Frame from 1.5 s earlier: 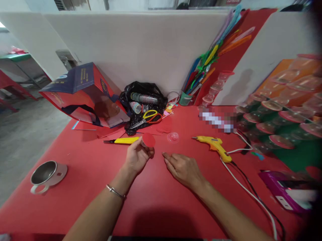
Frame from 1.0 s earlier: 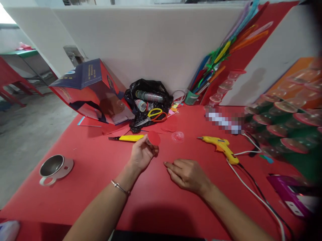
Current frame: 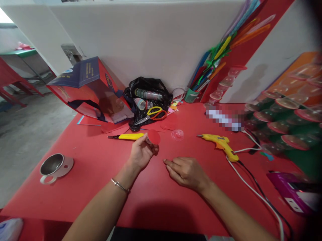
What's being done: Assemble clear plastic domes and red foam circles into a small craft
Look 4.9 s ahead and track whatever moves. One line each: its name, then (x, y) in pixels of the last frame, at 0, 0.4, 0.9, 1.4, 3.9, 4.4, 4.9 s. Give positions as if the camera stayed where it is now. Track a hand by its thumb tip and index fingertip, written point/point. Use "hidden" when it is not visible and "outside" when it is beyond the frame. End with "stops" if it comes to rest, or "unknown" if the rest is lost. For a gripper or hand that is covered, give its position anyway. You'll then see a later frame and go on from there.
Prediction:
clear plastic dome with red foam base and greenish rim: (153, 138) (153, 138) (154, 138) (154, 138) (158, 139) (164, 138) (167, 137)
left hand: (148, 133)/(148, 140) (148, 133)/(149, 140) (148, 134)/(149, 139) (148, 134)/(148, 139) (153, 133)/(152, 139) (161, 135)/(161, 135) (165, 138)/(162, 132)
right hand: (169, 166)/(165, 163) (173, 157)/(169, 152) stops

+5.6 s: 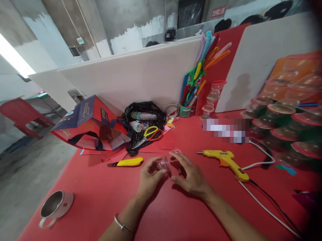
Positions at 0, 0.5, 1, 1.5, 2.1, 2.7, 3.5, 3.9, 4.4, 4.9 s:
left hand: (168, 171)/(161, 160) (169, 174)/(164, 161) (171, 175)/(163, 163) (167, 173)/(163, 161) (167, 176)/(166, 161) (169, 179)/(165, 161) (169, 174)/(166, 165) (169, 174)/(164, 161) (169, 175)/(164, 164) (171, 176)/(165, 165)
right hand: (170, 176)/(170, 154) (166, 176)/(165, 157) (166, 177)/(166, 159) (175, 169)/(168, 157) (176, 169)/(169, 157) (175, 165)/(170, 155) (176, 169)/(169, 157) stops

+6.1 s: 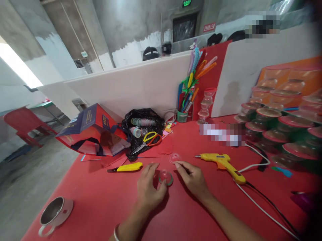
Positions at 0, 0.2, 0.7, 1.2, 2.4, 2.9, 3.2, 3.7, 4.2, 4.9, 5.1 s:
clear plastic dome with red foam base and greenish rim: (166, 177) (165, 178) (170, 181) (154, 169) (158, 172) (162, 177) hidden hidden hidden hidden hidden
clear plastic dome with red foam base: (175, 158) (175, 158) (175, 158) (174, 157) (174, 166) (171, 169) (170, 173) (170, 176) (168, 175) stops
left hand: (161, 179)/(159, 165) (162, 178)/(161, 168) (170, 190)/(172, 173) (154, 172)/(155, 164) (158, 172)/(156, 166) (167, 178)/(164, 171) (164, 177)/(166, 177) (159, 174)/(162, 182) (158, 173)/(159, 180) stops
right hand: (176, 164)/(172, 165) (180, 160)/(177, 157) (176, 165)/(169, 155) (176, 161)/(175, 152) (175, 164)/(170, 155) (173, 169)/(169, 157) (172, 175)/(167, 164) (172, 182)/(167, 167) (175, 173)/(166, 161) (173, 175)/(168, 182) (172, 175)/(167, 180)

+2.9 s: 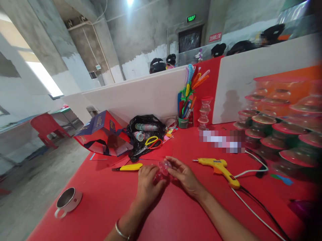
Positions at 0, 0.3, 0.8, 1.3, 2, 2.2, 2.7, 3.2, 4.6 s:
clear plastic dome with red foam base and greenish rim: (159, 176) hidden hidden hidden hidden hidden (162, 182) stops
clear plastic dome with red foam base: (165, 167) (163, 170) (162, 173) (162, 172) (160, 172) (160, 172) (160, 172) (161, 169) (146, 167)
left hand: (164, 178)/(161, 171) (160, 174)/(162, 176) (155, 172)/(159, 180) (154, 171)/(156, 178) (154, 170)/(155, 177) (153, 170)/(155, 177) (153, 170)/(155, 176) (158, 175)/(153, 165) (149, 168)/(145, 162)
right hand: (168, 169)/(167, 159) (167, 173)/(164, 164) (166, 179)/(163, 166) (169, 171)/(163, 162) (167, 173)/(163, 180) (166, 173)/(163, 178) (166, 173)/(161, 173) (167, 170)/(162, 170) (167, 173)/(167, 171)

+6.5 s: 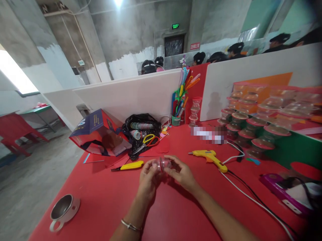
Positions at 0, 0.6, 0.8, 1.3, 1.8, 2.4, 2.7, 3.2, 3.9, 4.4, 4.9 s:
clear plastic dome with red foam base and greenish rim: (165, 165) (167, 166) (167, 166) (166, 168) (165, 167) (171, 160) (169, 164) (171, 152) hidden hidden (173, 161)
clear plastic dome with red foam base: (156, 165) (158, 167) (158, 166) (157, 167) (156, 166) (157, 169) (155, 170) (161, 172) (162, 175) (167, 175) (172, 176)
left hand: (157, 164)/(156, 162) (161, 167)/(157, 162) (161, 167)/(157, 162) (162, 168)/(157, 162) (157, 165)/(157, 162) (165, 173)/(159, 164) (162, 173)/(157, 164) (165, 176)/(164, 166) (167, 177)/(165, 167) (171, 176)/(175, 169) (178, 180)/(172, 167)
right hand: (165, 168)/(164, 158) (161, 174)/(161, 159) (161, 174)/(161, 158) (160, 176)/(160, 160) (160, 175)/(161, 158) (168, 164)/(172, 155) (170, 165)/(166, 156) (174, 168)/(163, 164) (170, 143)/(173, 133) (175, 138)/(173, 137) (173, 166)/(172, 155)

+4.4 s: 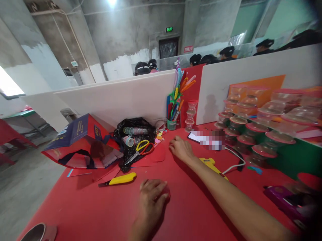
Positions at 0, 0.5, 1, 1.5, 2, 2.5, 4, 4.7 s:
clear plastic dome with red foam base and greenish rim: hidden (168, 175) (166, 187) (171, 180) (173, 178) (175, 174) hidden (177, 148)
left hand: (167, 194)/(170, 185) (174, 199)/(167, 183) (163, 200)/(167, 194) (163, 194)/(162, 185) (163, 193)/(162, 184) (165, 197)/(163, 186) (168, 201)/(164, 178) (168, 202)/(165, 180)
right hand: (171, 145)/(168, 144) (168, 182)/(167, 167) (166, 194)/(164, 174) (170, 185)/(169, 167) (170, 181)/(168, 166) (174, 178)/(171, 164) (162, 150)/(162, 149) (166, 157)/(162, 155)

